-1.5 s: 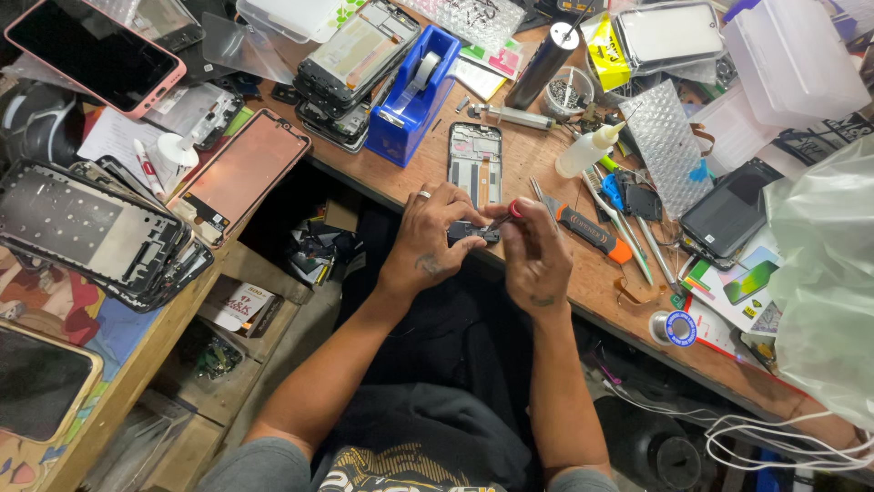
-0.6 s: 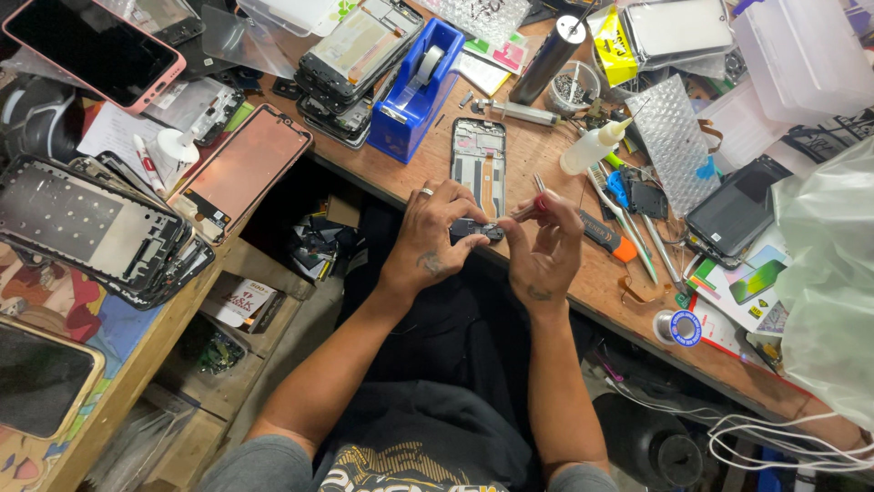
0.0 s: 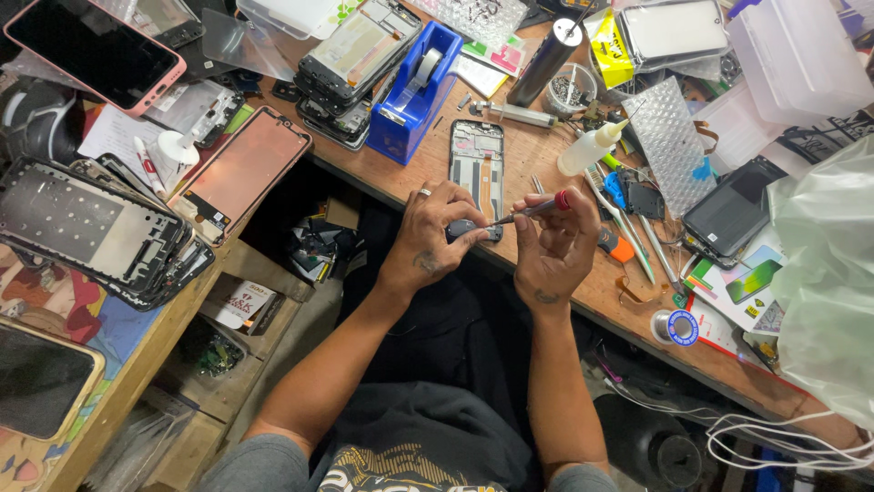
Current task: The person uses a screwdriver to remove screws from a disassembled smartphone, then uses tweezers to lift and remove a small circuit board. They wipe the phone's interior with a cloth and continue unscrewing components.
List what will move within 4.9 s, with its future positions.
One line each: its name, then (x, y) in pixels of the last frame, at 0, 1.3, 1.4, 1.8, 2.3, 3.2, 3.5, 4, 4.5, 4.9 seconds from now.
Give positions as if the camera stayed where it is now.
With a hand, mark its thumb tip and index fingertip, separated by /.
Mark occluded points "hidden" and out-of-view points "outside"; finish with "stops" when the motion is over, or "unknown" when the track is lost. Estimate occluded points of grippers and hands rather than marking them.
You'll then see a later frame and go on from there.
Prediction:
red-capped precision screwdriver: (535, 209) (571, 212) (571, 212) (552, 217) (533, 212) (519, 209) (525, 212) (530, 201) (530, 209) (535, 210)
left hand: (488, 238)/(482, 227) (559, 99)/(566, 88) (528, 123)/(531, 115) (480, 252)/(482, 222) (478, 233)/(486, 216) stops
right hand: (516, 219)/(570, 189) (551, 219)/(612, 196) (550, 220)/(618, 195) (533, 225)/(591, 200) (514, 222)/(561, 195) (505, 217)/(532, 185) (505, 219)/(536, 194) (521, 213)/(544, 183) (511, 224)/(544, 194) (518, 217)/(554, 189)

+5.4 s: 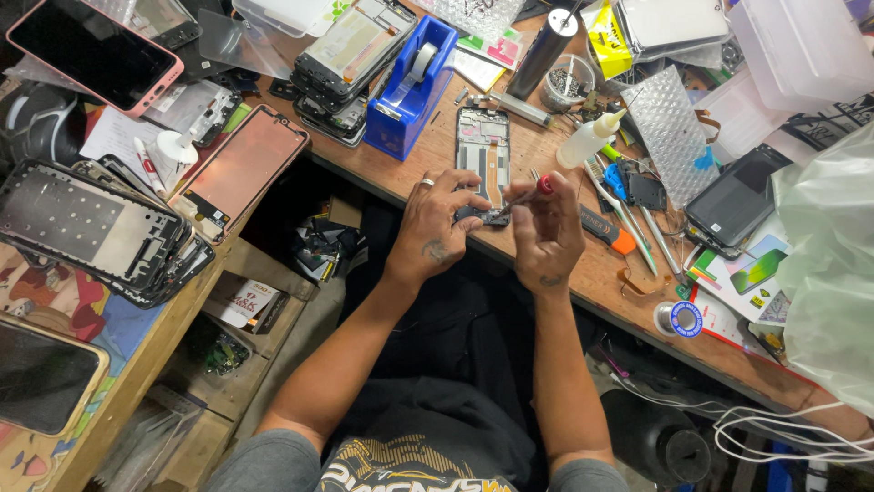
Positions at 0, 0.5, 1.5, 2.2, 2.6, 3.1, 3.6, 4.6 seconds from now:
red-capped precision screwdriver: (529, 194) (547, 194) (571, 192) (535, 192) (528, 194) (496, 183) (505, 188) (512, 185)
left hand: (477, 223)/(485, 208) (485, 229)/(488, 208) (580, 78)/(579, 75) (481, 228)/(483, 195) (481, 226)/(476, 197) (480, 227)/(471, 203) stops
right hand: (517, 212)/(550, 175) (531, 203)/(589, 171) (552, 202)/(610, 174) (521, 206)/(569, 178) (515, 204)/(559, 179) (486, 195)/(502, 164) (515, 191)/(518, 169) (492, 197)/(518, 167)

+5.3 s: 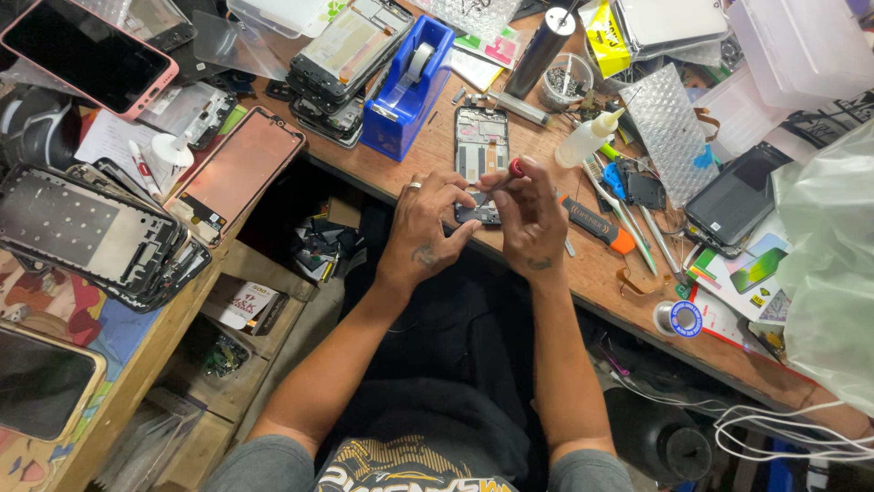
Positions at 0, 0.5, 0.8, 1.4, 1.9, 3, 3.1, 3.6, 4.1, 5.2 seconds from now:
red-capped precision screwdriver: (503, 180) (501, 182) (508, 184) (502, 190) (508, 187) (527, 185) (526, 184) (573, 181) (576, 178) (513, 186)
left hand: (478, 227)/(468, 209) (477, 226)/(468, 208) (477, 226)/(469, 208) (478, 225)/(468, 208) (477, 227)/(469, 209) (481, 219)/(476, 197) (480, 217)/(475, 203) (502, 142)/(495, 137) (580, 79)/(587, 70) (474, 171)/(476, 155)
right hand: (496, 197)/(515, 161) (496, 198)/(515, 163) (490, 196)/(512, 167) (482, 210)/(515, 176) (496, 199)/(530, 162) (506, 199)/(562, 167) (505, 199)/(563, 166) (541, 190)/(617, 169) (546, 187)/(616, 161) (494, 206)/(536, 167)

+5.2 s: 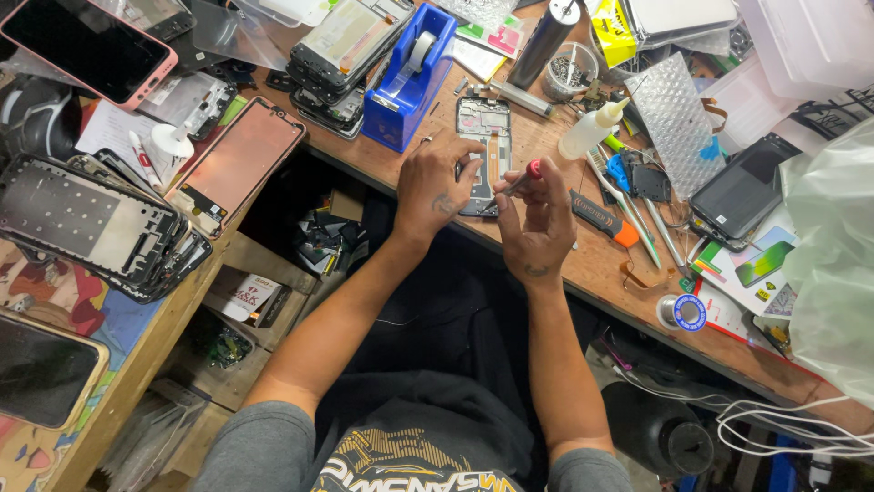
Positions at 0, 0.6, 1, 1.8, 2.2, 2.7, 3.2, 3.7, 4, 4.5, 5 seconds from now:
red-capped precision screwdriver: (519, 179) (510, 185) (515, 191) (500, 191) (499, 196) (506, 193) (519, 184) (519, 184) (531, 184) (578, 186) (578, 186)
left hand: (479, 164)/(481, 148) (480, 163)/(482, 150) (481, 163)/(481, 150) (482, 164)/(481, 151) (480, 163)/(479, 149) (480, 162)/(480, 148) (476, 161)/(484, 145) (473, 161)/(483, 148) (463, 181)/(481, 174) (494, 194)/(488, 188) (586, 82)/(581, 83)
right hand: (499, 199)/(542, 160) (491, 203)/(513, 177) (507, 204)/(522, 178) (488, 205)/(500, 182) (486, 217)/(508, 184) (482, 214)/(514, 183) (502, 198)/(534, 163) (497, 205)/(539, 169) (509, 199)/(567, 164) (551, 193)/(629, 175) (547, 194)/(622, 173)

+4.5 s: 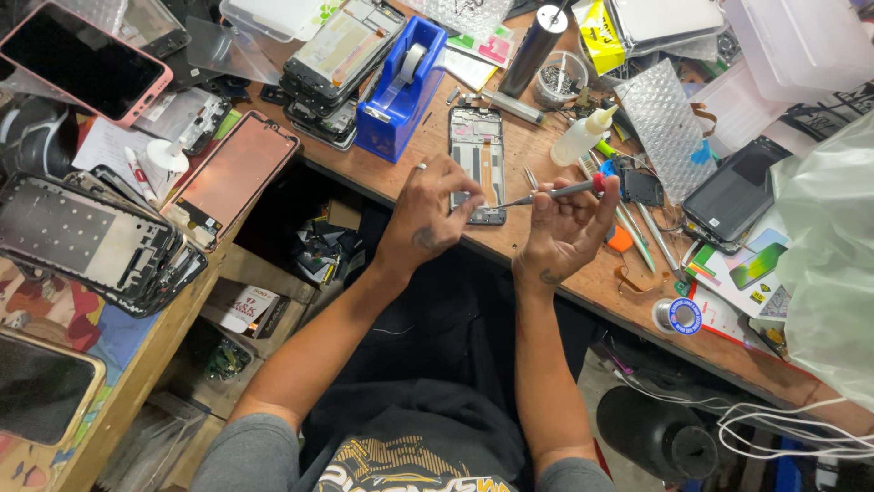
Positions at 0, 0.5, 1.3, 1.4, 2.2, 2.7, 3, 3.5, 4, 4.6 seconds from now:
red-capped precision screwdriver: (565, 190) (566, 190) (536, 190) (518, 193) (459, 199) (464, 195) (462, 199) (460, 206) (471, 204) (474, 207)
left hand: (482, 200)/(477, 194) (571, 87)/(567, 88) (487, 152)/(491, 144) (473, 178)/(481, 166) (462, 192)/(464, 180) (460, 192)/(464, 183) (460, 192)/(464, 180) (459, 190)/(464, 180) (461, 193)/(465, 182) (458, 230)/(456, 211)
right hand: (539, 197)/(615, 178) (535, 199)/(609, 176) (511, 205)/(574, 175) (496, 210)/(549, 178) (443, 218)/(463, 189) (451, 214)/(470, 183) (457, 211)/(460, 187) (442, 233)/(457, 201) (452, 217)/(474, 190) (465, 213)/(478, 191)

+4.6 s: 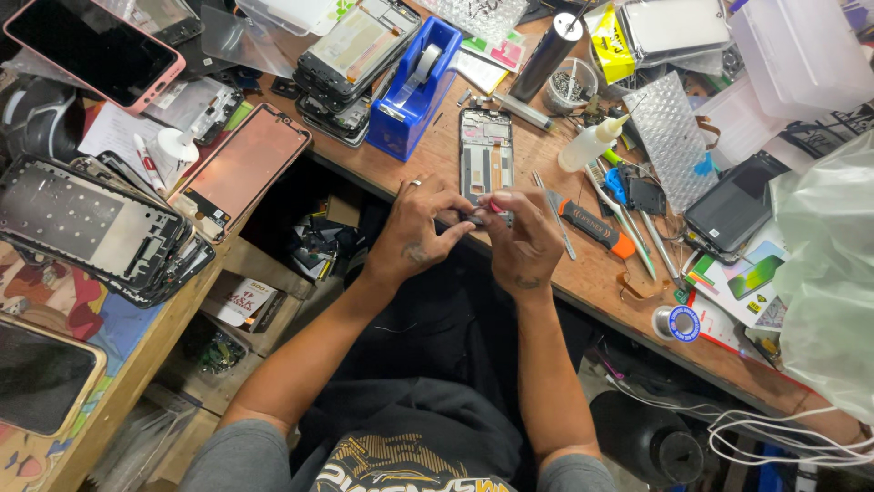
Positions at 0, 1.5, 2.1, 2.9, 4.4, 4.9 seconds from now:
red-capped precision screwdriver: (489, 208) (528, 189) (550, 196) (574, 204) (520, 182) (510, 180)
left hand: (469, 230)/(468, 211) (470, 230)/(468, 212) (463, 220)/(465, 214) (541, 122)/(524, 123) (470, 171)/(478, 167) (467, 171)/(477, 168)
right hand: (479, 213)/(494, 192) (504, 203)/(566, 172) (525, 206)/(591, 177) (547, 212)/(616, 192) (499, 197)/(550, 163) (488, 197)/(532, 164)

